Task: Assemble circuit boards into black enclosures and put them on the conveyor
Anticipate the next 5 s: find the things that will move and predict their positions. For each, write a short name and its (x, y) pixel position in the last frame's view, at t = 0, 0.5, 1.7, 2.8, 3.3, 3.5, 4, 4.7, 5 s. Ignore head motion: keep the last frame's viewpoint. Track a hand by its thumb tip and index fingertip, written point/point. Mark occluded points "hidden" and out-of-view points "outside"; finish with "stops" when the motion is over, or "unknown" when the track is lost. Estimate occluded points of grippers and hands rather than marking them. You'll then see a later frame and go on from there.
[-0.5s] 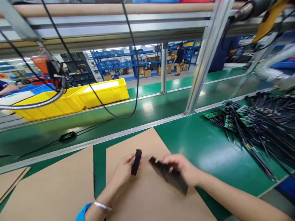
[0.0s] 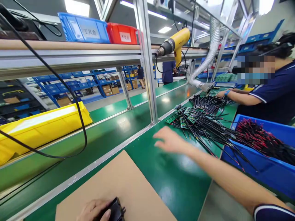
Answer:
black plastic enclosure: (108, 213) (113, 217) stops
green circuit board with cables: hidden (187, 114) (75, 163) (62, 180) outside (120, 215) (132, 220) (140, 210) outside
green circuit board with cables: hidden (188, 125) (93, 160) (94, 181) outside outside outside (148, 217) (147, 218)
green circuit board with cables: hidden (191, 136) (99, 167) (97, 210) outside outside outside outside outside
right hand: (156, 147)/(156, 141) (187, 118)/(188, 122) (121, 165)/(121, 171) (142, 199)/(136, 180) (113, 220)/(118, 213) outside/(122, 220) outside outside/(145, 212) outside/(142, 217)

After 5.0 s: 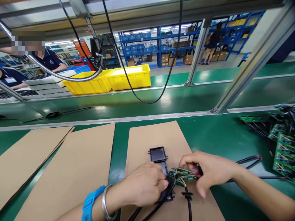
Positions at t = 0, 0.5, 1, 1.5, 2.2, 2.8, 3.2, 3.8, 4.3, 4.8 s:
green circuit board with cables: (180, 173) (158, 150) (154, 150) (155, 152) (154, 153) (153, 150) (154, 151) stops
green circuit board with cables: (183, 176) (176, 172) stops
left hand: (167, 180)/(160, 192) (160, 150)/(157, 152) (153, 154)/(153, 144) (151, 159)/(154, 147) (147, 156)/(150, 150) (144, 152)/(149, 153) (144, 153)/(147, 155) (142, 154)/(148, 154) (145, 151)/(152, 150) (149, 160)/(160, 155)
right hand: (196, 196)/(186, 172) (165, 144)/(163, 145) (160, 151)/(155, 150) (161, 153)/(158, 154) (162, 152)/(160, 154) (161, 151)/(158, 153) (160, 152)/(158, 153) (150, 153)/(149, 146) (157, 155)/(155, 150) (160, 162)/(158, 146)

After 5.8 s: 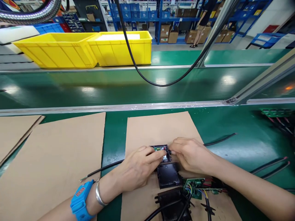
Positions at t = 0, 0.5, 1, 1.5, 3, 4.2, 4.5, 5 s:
black plastic enclosure: (161, 155) (167, 158) (176, 162) (157, 90) (144, 89) stops
green circuit board with cables: (160, 153) (166, 157) (175, 162) (157, 90) (144, 88) stops
green circuit board with cables: (194, 184) (194, 184) (194, 184) (194, 184) (166, 172) (163, 169) (162, 170) (165, 171)
left hand: (148, 166)/(163, 160) (155, 170)/(168, 159) (153, 166)/(166, 144) (148, 100)/(151, 87) (163, 187)/(167, 164) (150, 176)/(152, 181) (143, 178)/(147, 177) (149, 172)/(151, 176)
right hand: (176, 152)/(173, 156) (175, 152)/(173, 153) (177, 154)/(174, 152) (192, 91)/(188, 83) (176, 174)/(174, 173) (171, 167)/(169, 169) (170, 166)/(170, 169) (160, 170)/(161, 162)

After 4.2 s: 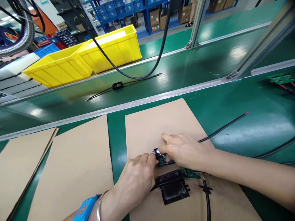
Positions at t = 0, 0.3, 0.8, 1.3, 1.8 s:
left hand: (149, 164)/(152, 168) (144, 167)/(148, 165) (147, 160)/(151, 164) (151, 164)/(159, 162) (162, 165)/(166, 164)
right hand: (168, 154)/(167, 156) (168, 153)/(167, 156) (158, 158)/(159, 150) (168, 167)/(168, 152) (172, 160)/(167, 152)

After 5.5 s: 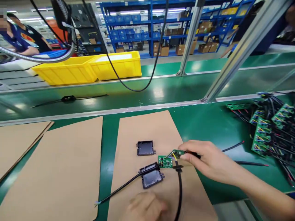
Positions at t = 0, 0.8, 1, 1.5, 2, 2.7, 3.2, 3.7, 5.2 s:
black plastic enclosure: (145, 148) (136, 146) (139, 146) (144, 147) (142, 146) (143, 145) (143, 146) (147, 144) (148, 142)
green circuit board with cables: (179, 153) (125, 137) (130, 136) (136, 138) (136, 138) (140, 139) (139, 141) (145, 140) (146, 139)
left hand: (167, 214)/(166, 202) (137, 144)/(134, 151) (140, 145)/(135, 151) (139, 156)/(141, 144) (137, 154)/(138, 147) (131, 153)/(136, 150) (129, 154)/(135, 154) (143, 158)/(150, 152) (143, 156)/(148, 157)
right hand: (181, 153)/(177, 157) (148, 140)/(140, 140) (148, 145)/(143, 146) (151, 145)/(146, 146) (150, 145)/(147, 149) (148, 143)/(146, 148) (139, 150)/(139, 143) (153, 156)/(149, 145) (161, 145)/(161, 147)

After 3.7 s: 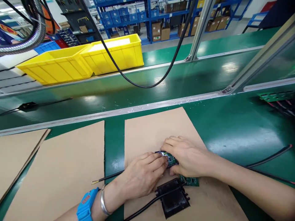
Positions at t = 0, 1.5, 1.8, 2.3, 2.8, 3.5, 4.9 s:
black plastic enclosure: (167, 160) (168, 157) (168, 156) (174, 160) (152, 94) (140, 94) (140, 94)
green circuit board with cables: (167, 159) (168, 156) (169, 154) (177, 160) (152, 93) (140, 93) (140, 93)
green circuit board with cables: (190, 180) (190, 180) (190, 180) (190, 180) (190, 180) (178, 181) (173, 197)
left hand: (162, 174)/(170, 165) (160, 171)/(166, 171) (160, 170)/(175, 159) (163, 170)/(171, 149) (146, 112)/(144, 97) (183, 188)/(186, 186) (165, 215)/(167, 187)
right hand: (173, 171)/(166, 156) (182, 156)/(182, 158) (185, 154)/(181, 158) (182, 157)/(180, 157) (198, 102)/(192, 91) (200, 182)/(192, 178) (180, 196)/(182, 201)

